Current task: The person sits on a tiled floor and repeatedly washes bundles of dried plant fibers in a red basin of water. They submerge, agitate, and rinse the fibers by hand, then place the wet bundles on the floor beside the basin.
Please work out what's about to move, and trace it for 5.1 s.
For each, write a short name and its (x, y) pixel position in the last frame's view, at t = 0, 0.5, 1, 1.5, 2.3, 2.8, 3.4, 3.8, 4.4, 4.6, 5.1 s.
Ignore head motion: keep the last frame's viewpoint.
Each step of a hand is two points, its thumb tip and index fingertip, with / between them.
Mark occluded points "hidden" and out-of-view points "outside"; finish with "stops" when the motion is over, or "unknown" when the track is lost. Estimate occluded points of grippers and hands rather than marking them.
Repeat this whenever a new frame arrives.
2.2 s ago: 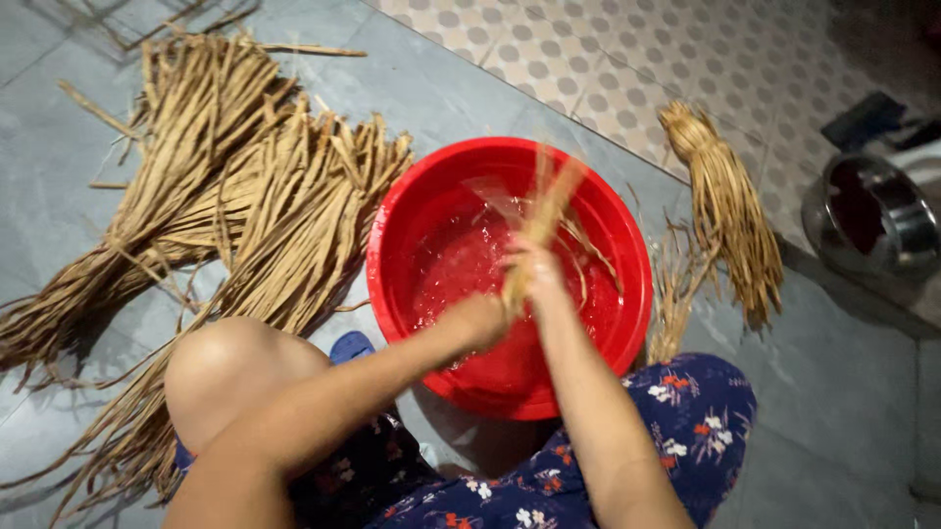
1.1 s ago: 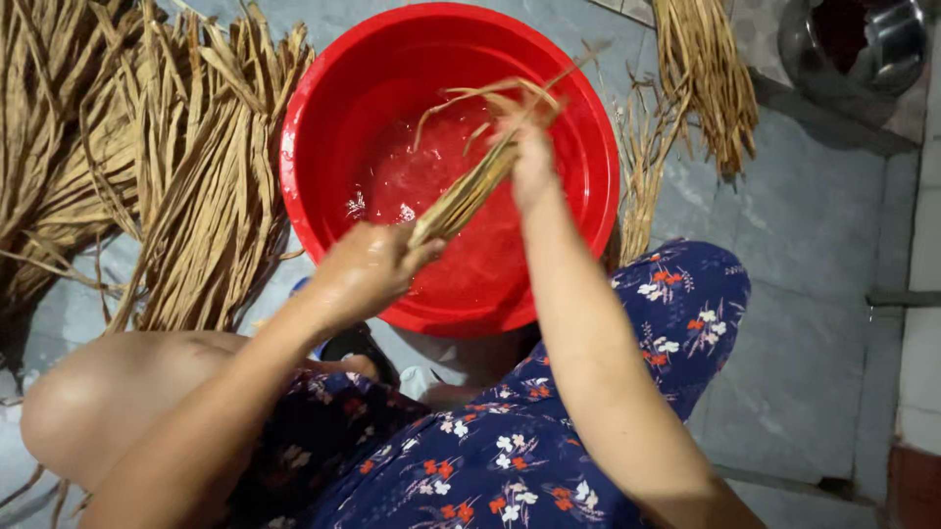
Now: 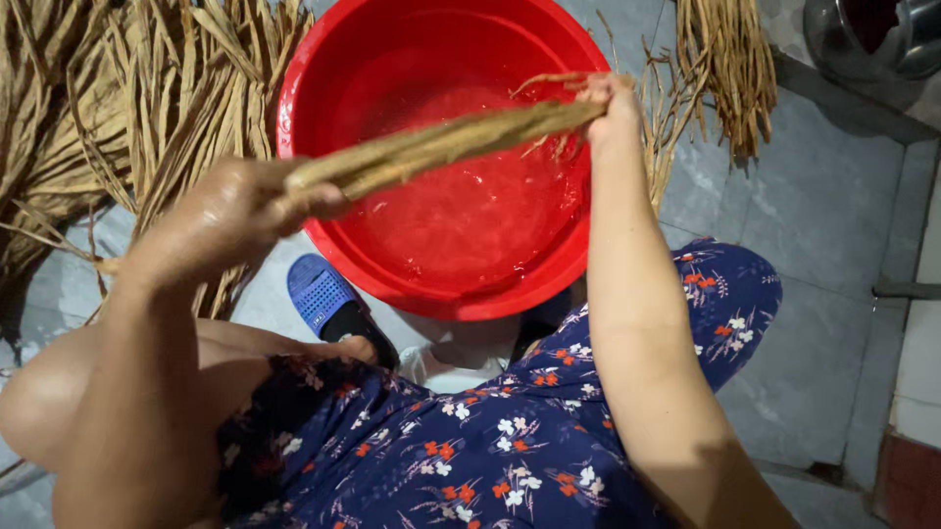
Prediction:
thin bundle of dried plant fibers: (434, 145) (338, 88) (225, 12) (456, 103) (472, 127) (461, 130) (455, 122) (458, 114) (463, 143) (466, 143) (530, 118)
left hand: (316, 201)/(320, 202) (116, 183)/(147, 195) (207, 54)/(234, 44) (425, 211)/(414, 206) (449, 208)/(458, 213) (440, 192)/(449, 205) (457, 255)/(450, 267) (453, 274)/(448, 280) (435, 207)/(436, 208) (431, 202)/(431, 190) (412, 192)/(409, 185)
right hand: (605, 61)/(606, 67) (699, 56)/(680, 55) (730, 29)/(726, 44) (463, 200)/(468, 191) (476, 179)/(472, 188) (455, 211)/(451, 213) (437, 223)/(442, 225) (434, 226)/(436, 231) (444, 237)/(448, 238) (450, 241)/(449, 235) (490, 197)/(490, 194)

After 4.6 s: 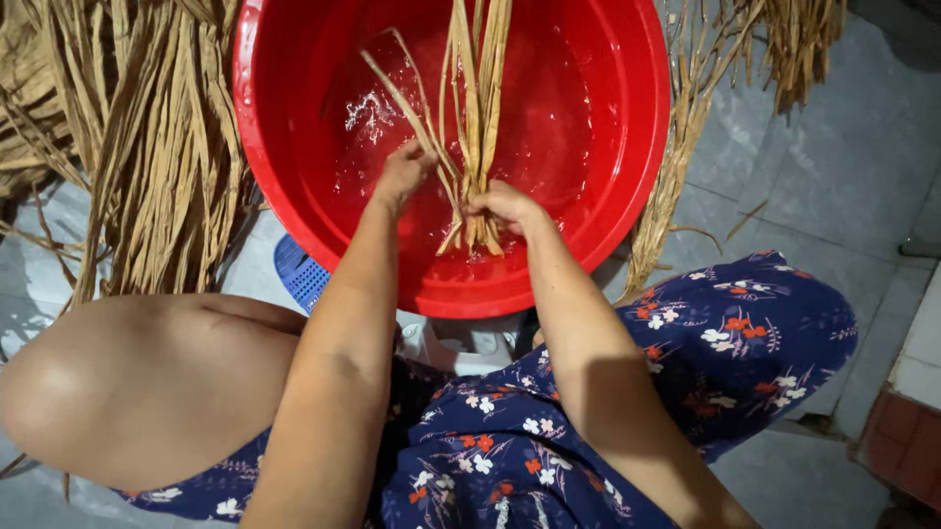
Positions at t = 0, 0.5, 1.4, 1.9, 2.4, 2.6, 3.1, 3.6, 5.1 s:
thin bundle of dried plant fibers: (478, 88) (551, 58) (406, 117) (872, 127) (721, 106) stops
bundle of dried plant fibers: hidden hidden hidden hidden hidden hidden hidden (126, 110) outside
left hand: (440, 159)/(440, 144) (420, 148)/(416, 139) (432, 111)/(425, 102) outside outside outside (0, 74)/outside (138, 169)/(90, 162) (41, 174)/(5, 148)
right hand: (462, 204)/(460, 195) (505, 154)/(505, 148) (520, 195)/(522, 184) (874, 179)/(891, 179) (564, 287)/(566, 283) (561, 291)/(561, 287) (676, 231)/(673, 224) (861, 51)/(878, 9) (683, 56)/(675, 22)

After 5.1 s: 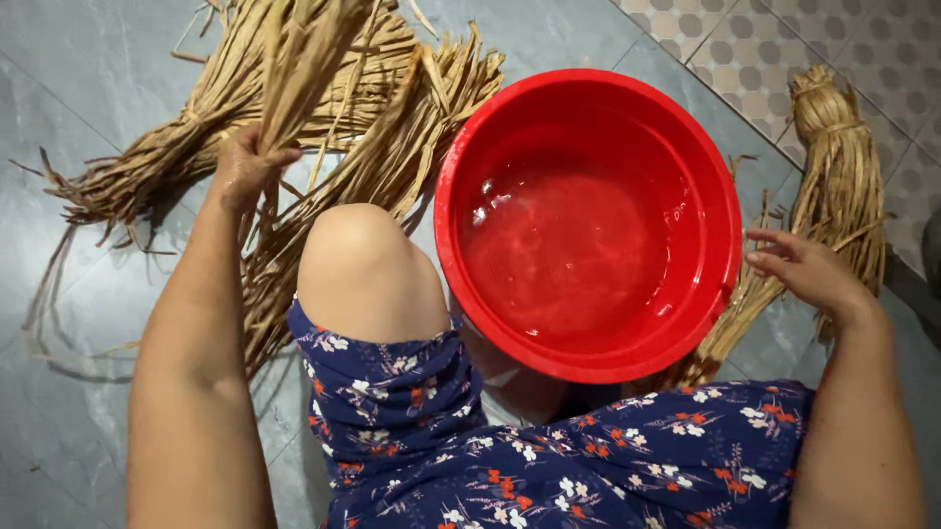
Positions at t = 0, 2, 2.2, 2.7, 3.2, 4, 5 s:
bundle of dried plant fibers: (294, 88) (740, 184) (750, 185) (676, 193) (585, 203) (581, 206) (556, 211)
left hand: (299, 157)/(290, 135) (560, 137)/(542, 56) (517, 180)/(503, 123) (599, 184)/(589, 169) (559, 292)/(550, 280) (565, 276)/(569, 288) (548, 286)/(546, 286)
right hand: (752, 259)/(748, 237) (696, 209)/(701, 201) (708, 206)/(712, 195) (643, 208)/(667, 197) (571, 271)/(565, 276) (574, 273)/(561, 274) (525, 294)/(521, 286)

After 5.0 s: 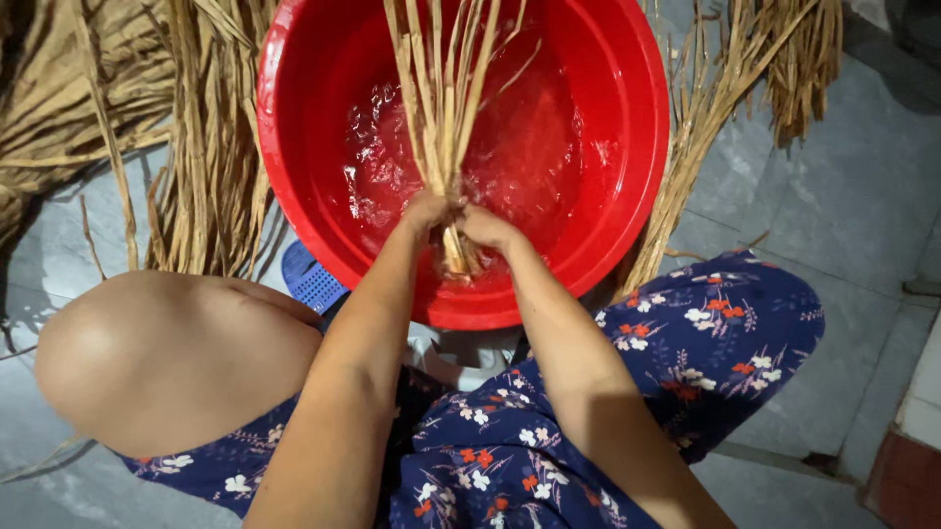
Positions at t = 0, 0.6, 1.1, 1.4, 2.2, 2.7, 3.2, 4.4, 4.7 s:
bundle of dried plant fibers: (444, 96) (501, 88) (494, 78) (438, 108) (508, 129) (712, 24) outside outside outside
left hand: (467, 191)/(466, 189) (501, 225)/(496, 215) (466, 184)/(450, 189) (459, 171)/(441, 176) (394, 74)/(400, 76) (360, 78)/(351, 101) (543, 150)/(521, 129) (546, 98)/(551, 107) (506, 208)/(506, 209)
right hand: (445, 209)/(440, 200) (461, 184)/(462, 189) (471, 195)/(471, 188) (462, 223)/(462, 223) (677, 173)/(672, 163) (831, 103)/(839, 88) (720, 78)/(740, 54) (699, 59)/(716, 25) (784, 9)/outside

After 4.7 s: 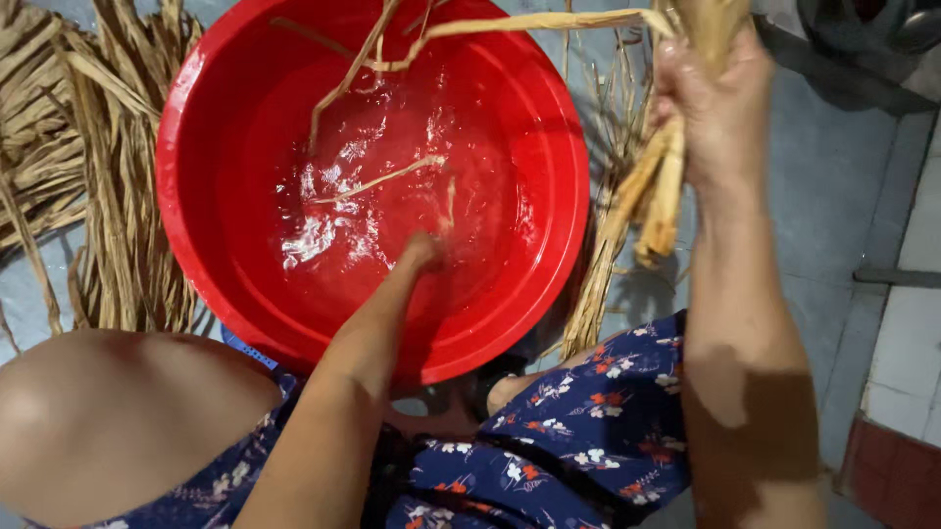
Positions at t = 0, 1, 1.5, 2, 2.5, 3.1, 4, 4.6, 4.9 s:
bundle of dried plant fibers: (691, 18) (442, 111) (460, 99) (490, 98) (354, 170) (434, 164) (450, 127) (399, 141) (382, 155)
left hand: (455, 236)/(456, 236) (457, 256)/(455, 265) (459, 244)/(459, 235) (379, 217)/(382, 214) (399, 183)/(404, 182) (310, 87)/(311, 92) (419, 206)/(421, 211) (422, 218)/(430, 235) (417, 163)/(424, 162)
right hand: (653, 53)/(671, 31) (420, 231)/(473, 199) (433, 223)/(436, 225) (459, 221)/(466, 208) (439, 269)/(432, 245) (610, 235)/(603, 219) (522, 216)/(522, 215) (403, 266)/(400, 262) (454, 259)/(457, 245)

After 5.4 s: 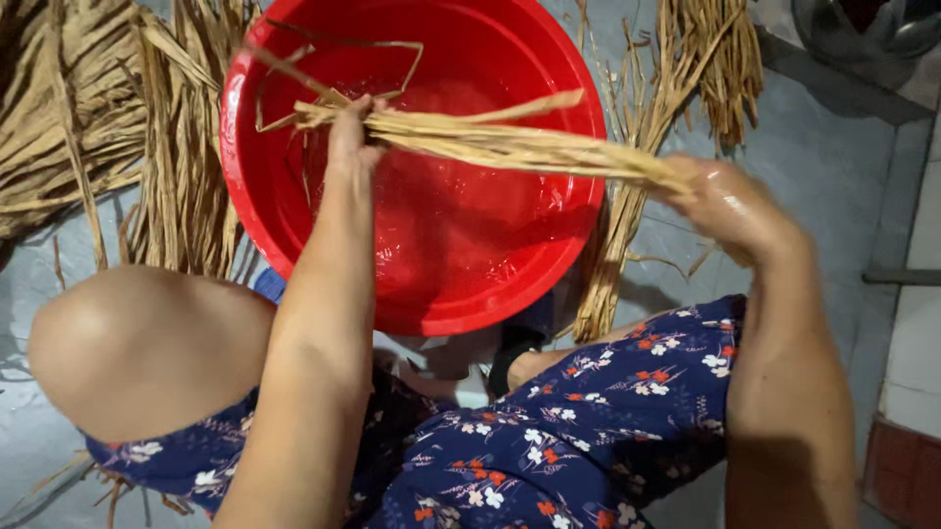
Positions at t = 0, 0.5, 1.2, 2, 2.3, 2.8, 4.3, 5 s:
bundle of dried plant fibers: (485, 143) (550, 74) (432, 153) (425, 149) (416, 118) (430, 120) (446, 110) (396, 116)
left hand: (358, 89)/(365, 95) (345, 117)/(367, 123) (367, 156)/(375, 157) (415, 199)/(414, 224) (402, 155)/(444, 176) (415, 135)/(455, 135) (437, 134)/(459, 165) (388, 115)/(438, 116)
right hand: (656, 185)/(654, 180) (710, 149)/(706, 136) (452, 257)/(451, 243) (441, 225)/(445, 217) (421, 185)/(430, 180) (421, 159)/(454, 130) (462, 121)/(448, 123) (398, 133)/(412, 113)

